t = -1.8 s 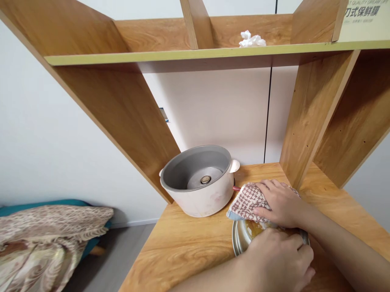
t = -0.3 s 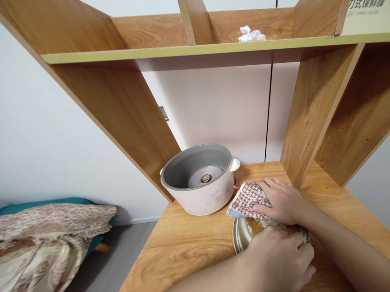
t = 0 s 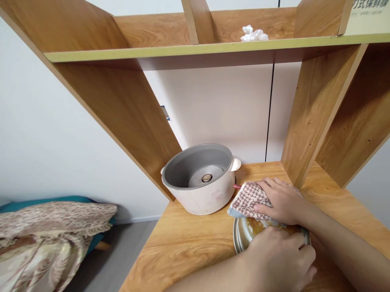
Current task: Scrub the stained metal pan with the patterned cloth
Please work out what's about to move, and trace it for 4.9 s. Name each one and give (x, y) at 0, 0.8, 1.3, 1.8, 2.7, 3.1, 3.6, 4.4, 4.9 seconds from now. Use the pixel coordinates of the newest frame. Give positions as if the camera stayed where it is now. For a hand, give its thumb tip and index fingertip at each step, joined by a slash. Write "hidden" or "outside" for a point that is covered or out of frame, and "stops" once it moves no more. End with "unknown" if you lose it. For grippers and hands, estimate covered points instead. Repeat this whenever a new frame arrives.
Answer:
left hand: (318, 269)/(300, 257) (314, 263)/(298, 253) (314, 263)/(298, 254) (314, 264)/(297, 254) (315, 264)/(298, 254) (315, 262)/(299, 254) stops

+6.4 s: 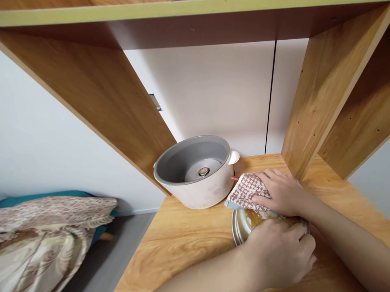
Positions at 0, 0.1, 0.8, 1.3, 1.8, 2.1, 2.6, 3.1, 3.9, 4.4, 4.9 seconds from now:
red and white patterned cloth: (256, 193) (256, 193) (256, 192) (256, 193) (256, 193) (256, 192) (257, 191) (257, 189) (255, 189) (256, 185) (258, 196)
left hand: (317, 257)/(300, 248) (316, 255)/(301, 247) (317, 254)/(300, 248) (316, 255)/(300, 248) (315, 252)/(300, 248) (316, 253)/(301, 248) (315, 253)/(300, 247) (315, 253)/(299, 247) (305, 246)/(300, 249) (314, 250)/(299, 247) (310, 248)/(298, 252)
right hand: (253, 197)/(253, 178) (253, 197)/(253, 178) (253, 197)/(254, 179) (253, 197)/(253, 178) (253, 197)/(253, 177) (253, 196)/(254, 178) (253, 195)/(256, 179) (252, 193)/(258, 180) (252, 193)/(257, 179) (253, 188)/(260, 180) (253, 206)/(250, 178)

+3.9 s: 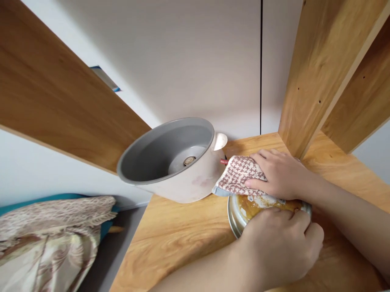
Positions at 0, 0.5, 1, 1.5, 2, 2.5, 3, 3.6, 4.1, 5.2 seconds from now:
red and white patterned cloth: (250, 176) (251, 171) (254, 184) (254, 184) (252, 185) (249, 188) (248, 190) (248, 186) (248, 186) (251, 180)
left hand: (311, 236)/(305, 241) (321, 240)/(304, 238) (316, 237)/(303, 244) (320, 247)/(301, 237) (318, 246)/(300, 236) (318, 244)/(302, 237) (317, 241)/(302, 239) stops
right hand: (246, 181)/(251, 164) (247, 176)/(256, 164) (248, 197)/(243, 164) (250, 194)/(244, 166) (247, 195)/(240, 167) (244, 199)/(235, 171) (243, 202)/(233, 171) (243, 194)/(237, 166) (243, 193)/(237, 168) (245, 185)/(245, 164)

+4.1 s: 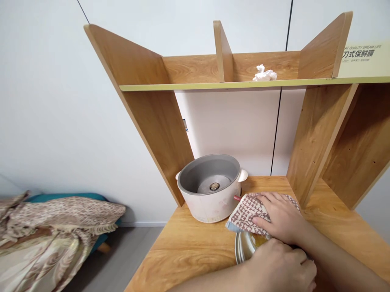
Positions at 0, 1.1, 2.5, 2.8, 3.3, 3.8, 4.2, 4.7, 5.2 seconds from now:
right hand: (255, 218)/(252, 198) (257, 213)/(258, 196) (254, 222)/(249, 199) (255, 217)/(252, 197) (258, 209)/(262, 201) (256, 215)/(255, 198) (256, 222)/(249, 199) (255, 229)/(247, 203) (254, 221)/(250, 201)

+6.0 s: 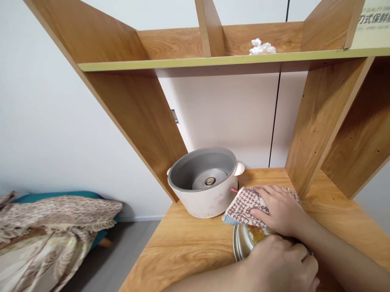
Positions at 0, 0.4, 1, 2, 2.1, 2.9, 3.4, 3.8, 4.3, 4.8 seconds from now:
left hand: (319, 275)/(300, 269) (319, 276)/(301, 268) (318, 278)/(301, 268) (319, 279)/(302, 268) (319, 278)/(302, 268) (318, 272)/(302, 266) (318, 273)/(302, 267) (317, 272)/(301, 266) (316, 269)/(301, 267) (314, 267)/(300, 267)
right hand: (252, 209)/(252, 191) (256, 203)/(260, 195) (255, 205)/(257, 195) (253, 209)/(251, 191) stops

